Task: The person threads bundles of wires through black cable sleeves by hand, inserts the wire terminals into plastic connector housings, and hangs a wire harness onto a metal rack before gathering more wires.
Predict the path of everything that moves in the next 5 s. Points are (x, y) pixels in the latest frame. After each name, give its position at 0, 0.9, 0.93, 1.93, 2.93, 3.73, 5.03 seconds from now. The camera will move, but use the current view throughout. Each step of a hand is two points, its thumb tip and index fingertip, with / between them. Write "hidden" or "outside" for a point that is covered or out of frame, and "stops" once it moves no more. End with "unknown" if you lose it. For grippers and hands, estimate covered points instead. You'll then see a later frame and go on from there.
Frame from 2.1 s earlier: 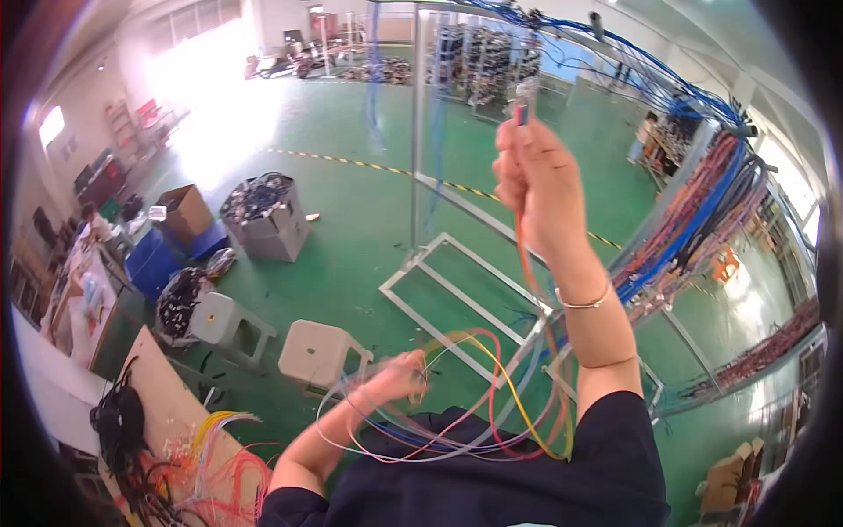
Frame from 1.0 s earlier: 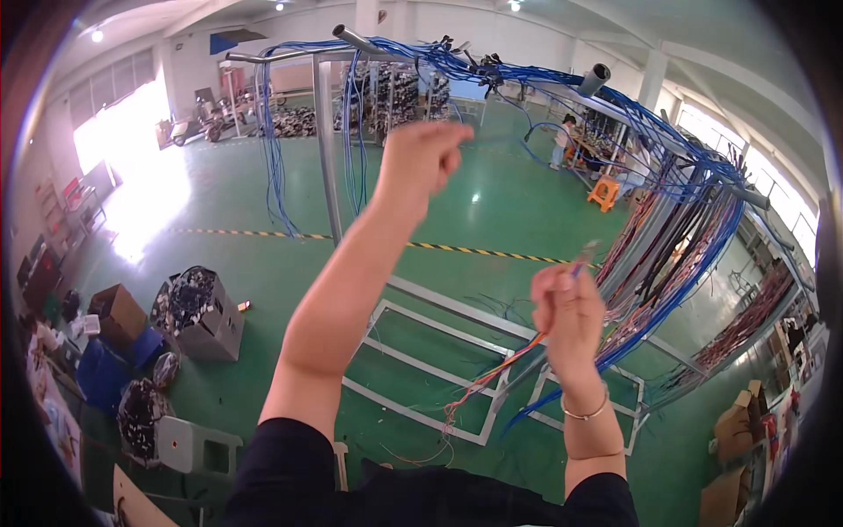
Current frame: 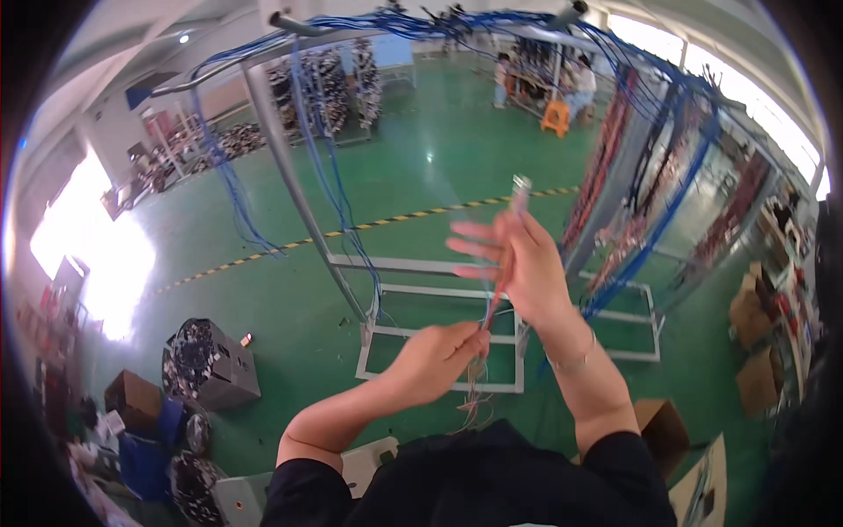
multicolored wire bundle: (491, 314) (504, 335) (508, 336) (525, 398) (608, 303) (579, 460) (507, 460)
blue wire: (489, 296) (525, 227) (518, 225) hidden hidden hidden hidden
blue wire: hidden hidden hidden hidden hidden (698, 348) (501, 415)
left hand: (483, 336)/(482, 348) (484, 353)/(479, 353) (484, 340)/(480, 330) (627, 170)/(628, 170) (603, 114)/(602, 126) (567, 19)/(582, 27) (592, 25)/(587, 12)
right hand: (525, 217)/(510, 235) (544, 253)/(526, 267) (544, 257)/(526, 272) (562, 367)/(543, 373) (657, 165)/(643, 181) (662, 478)/(652, 476) outside

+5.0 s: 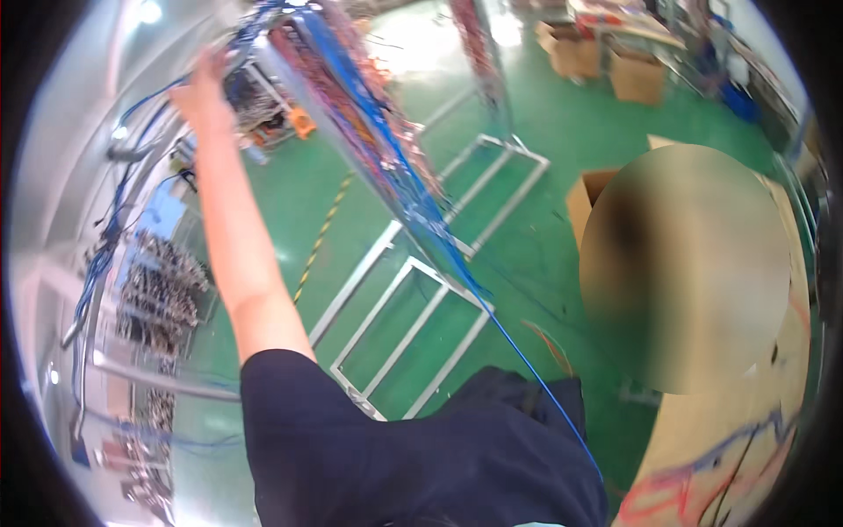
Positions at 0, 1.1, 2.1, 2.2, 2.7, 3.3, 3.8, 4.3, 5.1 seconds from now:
multicolored wire bundle: (553, 350) (622, 466) outside (667, 521) outside outside outside (671, 494) (682, 495)
black cable sleeve: hidden hidden hidden hidden hidden outside hidden (736, 436) (760, 442)
left hand: (203, 66)/(195, 60) (497, 332)/(481, 336) (671, 526)/outside (668, 526)/outside outside outside (730, 486)/(723, 495) (685, 453)/(679, 464) (721, 450)/(713, 461)
right hand: (630, 444)/(632, 435) (637, 474)/(640, 466) outside/(655, 518) outside/(660, 514) outside outside outside (670, 502)/(667, 495) (683, 504)/(684, 503)

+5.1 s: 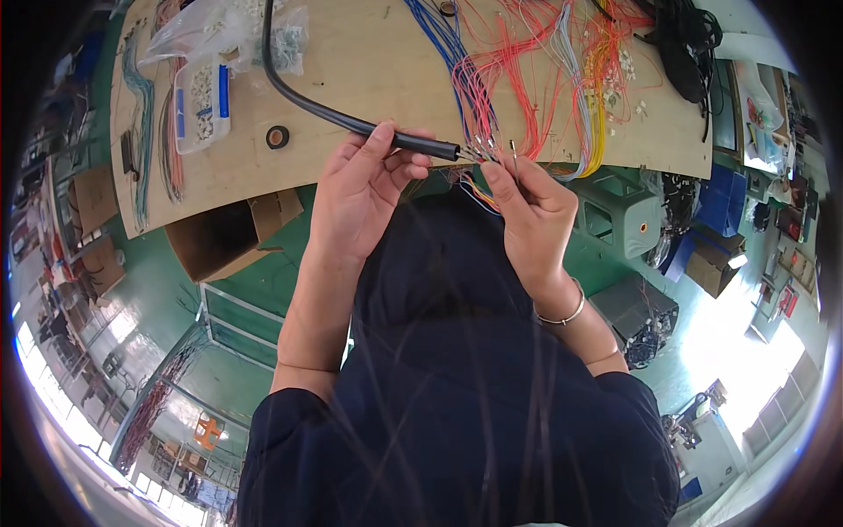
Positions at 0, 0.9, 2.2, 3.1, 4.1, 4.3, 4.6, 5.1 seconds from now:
multicolored wire bundle: (477, 182) (448, 142) (459, 133) (431, 145) stops
black cable sleeve: (316, 108) (282, 71) (388, 29) (351, 68) (353, 67) (355, 63) (356, 63) (361, 60)
left hand: (382, 124)/(408, 128) (355, 123)/(374, 117) (357, 124)/(371, 119) (397, 125)/(379, 118) (386, 128)/(376, 117) stops
right hand: (496, 170)/(496, 157) (460, 149)/(456, 146) (445, 136)/(450, 135) (432, 106)/(424, 119) (453, 113)/(443, 128) (436, 133)/(437, 133) (436, 138)/(437, 137) (430, 134)/(433, 134)

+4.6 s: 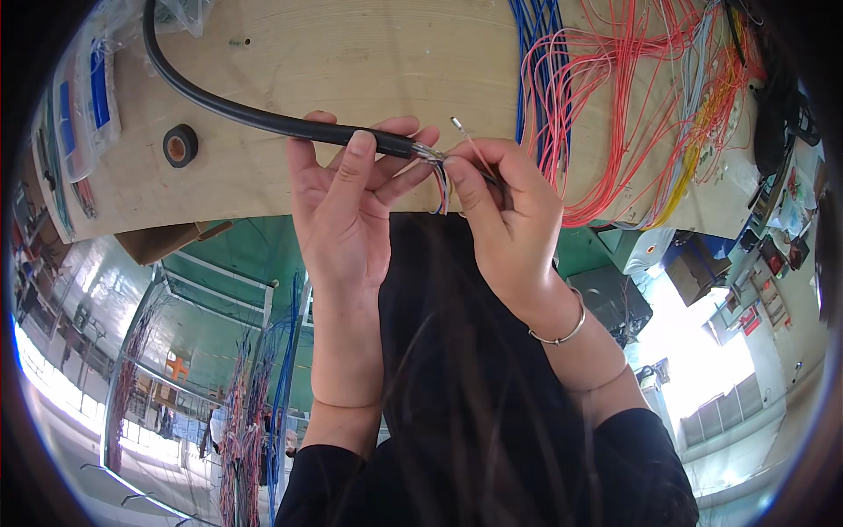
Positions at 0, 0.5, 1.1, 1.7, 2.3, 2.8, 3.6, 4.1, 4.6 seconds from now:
multicolored wire bundle: (443, 182) (443, 184) (447, 172) (424, 139) (439, 171) (444, 190) (417, 165) (448, 213) (324, 252)
black cable sleeve: (244, 115) (249, 108) (252, 100) (241, 103) (246, 96) (245, 88) (250, 98) (246, 41) (207, 208)
left hand: (362, 138)/(345, 113) (363, 142)/(348, 111) (369, 127)/(354, 100) (366, 125)/(347, 99) (366, 125)/(351, 104) (371, 122)/(356, 99) (386, 147)/(369, 119) (348, 74)/(379, 108) (306, 230)/(348, 257)
right hand: (465, 171)/(466, 163) (457, 163)/(461, 159) (455, 132)/(451, 139) (444, 156)/(444, 119) (471, 167)/(480, 152) (441, 162)/(446, 145) (432, 162)/(431, 192) (442, 114)/(405, 111) (450, 176)/(404, 205)

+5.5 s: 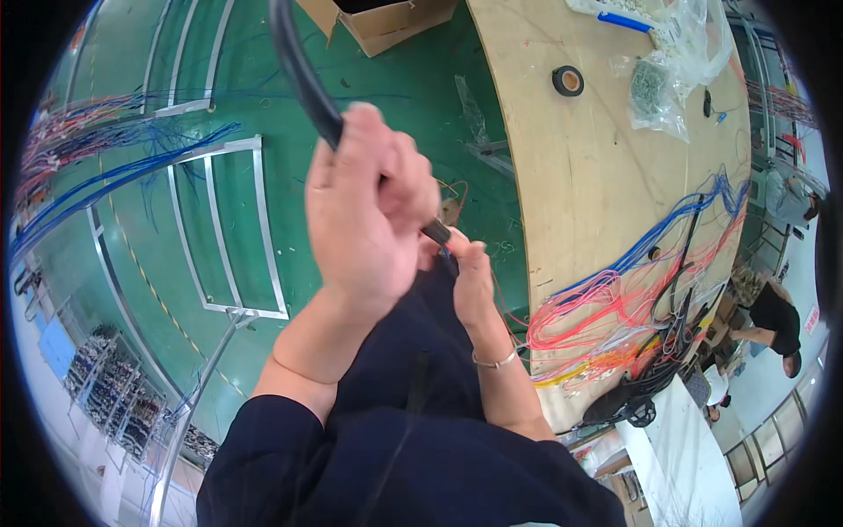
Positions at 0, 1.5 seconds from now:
multicolored wire bundle: (450, 261) (454, 220)
black cable sleeve: (323, 112) (301, 146)
left hand: (359, 117)/(390, 169) (307, 148)/(340, 179)
right hand: (487, 238)/(429, 250) (440, 246)/(450, 275)

